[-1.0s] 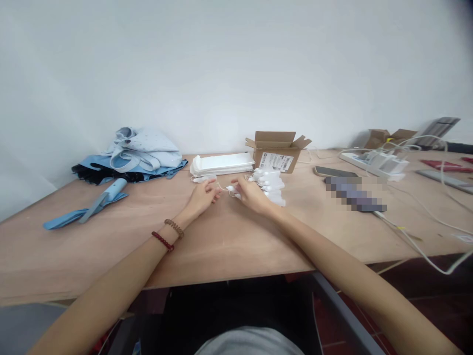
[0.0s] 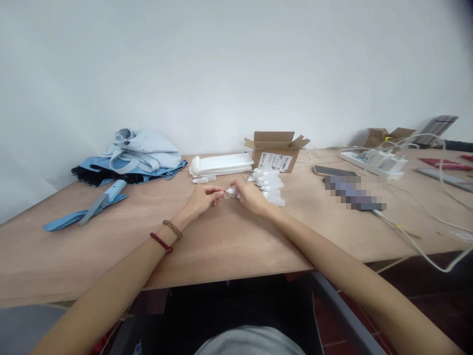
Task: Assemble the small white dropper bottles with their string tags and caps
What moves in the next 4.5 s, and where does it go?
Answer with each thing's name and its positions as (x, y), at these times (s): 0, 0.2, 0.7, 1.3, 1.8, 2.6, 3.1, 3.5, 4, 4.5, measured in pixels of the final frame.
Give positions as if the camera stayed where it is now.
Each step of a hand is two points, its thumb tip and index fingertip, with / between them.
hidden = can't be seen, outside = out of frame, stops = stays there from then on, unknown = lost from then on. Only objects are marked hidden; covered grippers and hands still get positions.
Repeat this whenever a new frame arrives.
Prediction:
left hand: (225, 193)/(225, 192) (226, 192)/(225, 192) (225, 193)/(225, 194) (223, 200)/(227, 203) (223, 202)/(228, 205) (226, 196)/(227, 191) (224, 194)/(224, 198) (220, 194)/(223, 194) (219, 190)/(217, 197) (217, 191)/(216, 195)
right hand: (241, 194)/(230, 186) (242, 194)/(230, 186) (240, 194)/(230, 190) (236, 197)/(229, 197) (241, 201)/(228, 197) (241, 191)/(232, 188) (237, 189)/(231, 188) (245, 185)/(238, 185) (236, 187)/(233, 189) (231, 191)/(231, 185)

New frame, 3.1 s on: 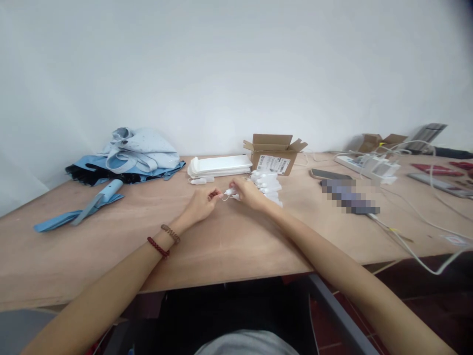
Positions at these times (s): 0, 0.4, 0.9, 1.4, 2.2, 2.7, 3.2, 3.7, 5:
small white dropper bottle: (231, 191) (238, 188) (235, 190) (224, 189) (213, 185) stops
right hand: (236, 190)/(230, 190) (244, 187)/(236, 186) (235, 189)/(231, 191) (230, 193)/(230, 187) (232, 191)/(231, 195) (230, 189)/(231, 200) (230, 188)/(231, 199) (231, 187)/(231, 198) (230, 195)/(230, 202)

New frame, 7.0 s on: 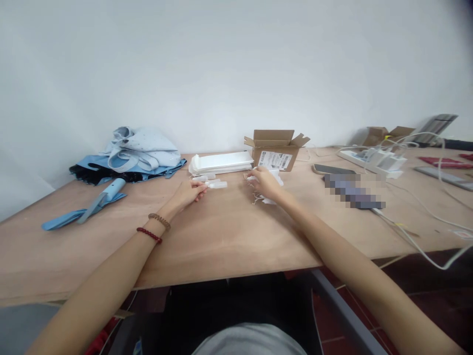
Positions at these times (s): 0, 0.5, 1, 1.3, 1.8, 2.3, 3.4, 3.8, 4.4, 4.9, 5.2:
small white dropper bottle: hidden (257, 177) (255, 177) (233, 190) (237, 191) (238, 193) stops
left hand: (210, 187)/(207, 192) (204, 187)/(202, 192) (206, 183)/(208, 185) (226, 192)/(226, 187) (230, 196)/(229, 201) (231, 202)/(229, 202) (228, 199)/(225, 202) stops
right hand: (251, 180)/(247, 178) (260, 180)/(261, 175) (252, 175)/(251, 175) (232, 189)/(229, 193) (237, 185)/(233, 189) stops

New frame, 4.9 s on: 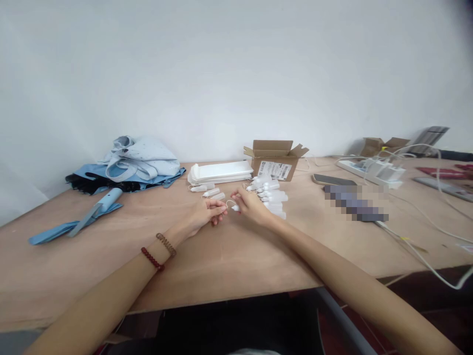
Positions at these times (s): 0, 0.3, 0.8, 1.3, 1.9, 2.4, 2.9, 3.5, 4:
small white dropper bottle: (236, 208) (237, 208) (236, 209) (235, 211) (233, 213) (234, 209) (234, 212) (229, 205) (215, 198)
left hand: (230, 209)/(227, 209) (229, 208)/(226, 211) (230, 209)/(227, 210) (230, 211)/(227, 214) (232, 214)/(228, 217) (229, 211)/(227, 214) (230, 212)/(227, 218) (220, 205)/(216, 213) (207, 202)/(200, 211)
right hand: (234, 197)/(231, 199) (234, 196)/(231, 200) (233, 197)/(230, 200) (232, 200)/(229, 202) (231, 201)/(227, 203) (231, 198)/(228, 201) (231, 200)/(227, 202) (243, 192)/(240, 193) (266, 184)/(258, 177)

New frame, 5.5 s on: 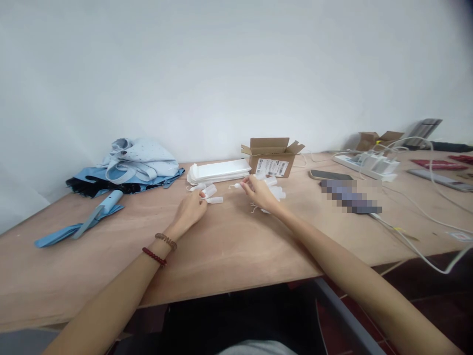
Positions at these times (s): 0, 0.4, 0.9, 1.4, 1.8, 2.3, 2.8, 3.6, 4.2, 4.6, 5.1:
small white dropper bottle: (241, 186) (233, 194) (235, 196) (235, 196) (235, 196) (235, 197) (234, 200) (233, 202) (234, 199) (234, 201) (234, 205)
left hand: (203, 201)/(205, 197) (223, 202)/(223, 208) (224, 201)/(223, 207) (224, 201)/(223, 207) (224, 201)/(223, 208) (224, 202)/(223, 208) (224, 204)/(224, 209) (225, 207)/(223, 215) (225, 199)/(225, 208) (227, 204)/(224, 208) (226, 207)/(224, 210)
right hand: (243, 183)/(243, 185) (237, 185)/(240, 194) (236, 185)/(242, 195) (237, 185)/(242, 195) (237, 185)/(242, 195) (237, 187)/(240, 197) (236, 190)/(241, 201) (236, 192)/(236, 202) (236, 189)/(238, 199) (235, 190)/(237, 201) (236, 194)/(236, 203)

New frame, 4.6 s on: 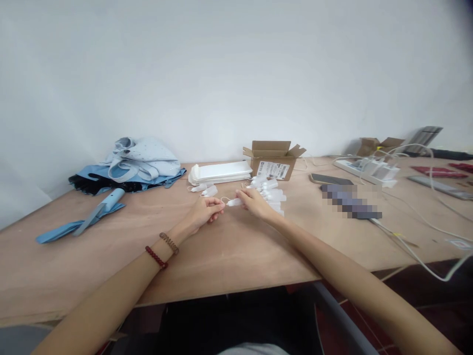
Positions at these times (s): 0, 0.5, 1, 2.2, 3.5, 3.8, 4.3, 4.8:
small white dropper bottle: (235, 202) (234, 206) (235, 205) (216, 205) stops
small white dropper bottle: hidden hidden hidden hidden (257, 185) (257, 185) (255, 182) (246, 192)
left hand: (228, 205)/(225, 209) (227, 208)/(225, 211) (228, 208)/(227, 213) (203, 192)/(203, 187) (203, 195)/(203, 188) (203, 195)/(203, 188) (209, 196)/(210, 189) (221, 196)/(221, 190)
right hand: (236, 192)/(238, 202) (237, 195)/(237, 204) (238, 193)/(239, 202) (255, 184)/(253, 187) (270, 197)/(265, 197) (272, 198)/(268, 199) (257, 186)/(258, 188) (242, 185)/(244, 188)

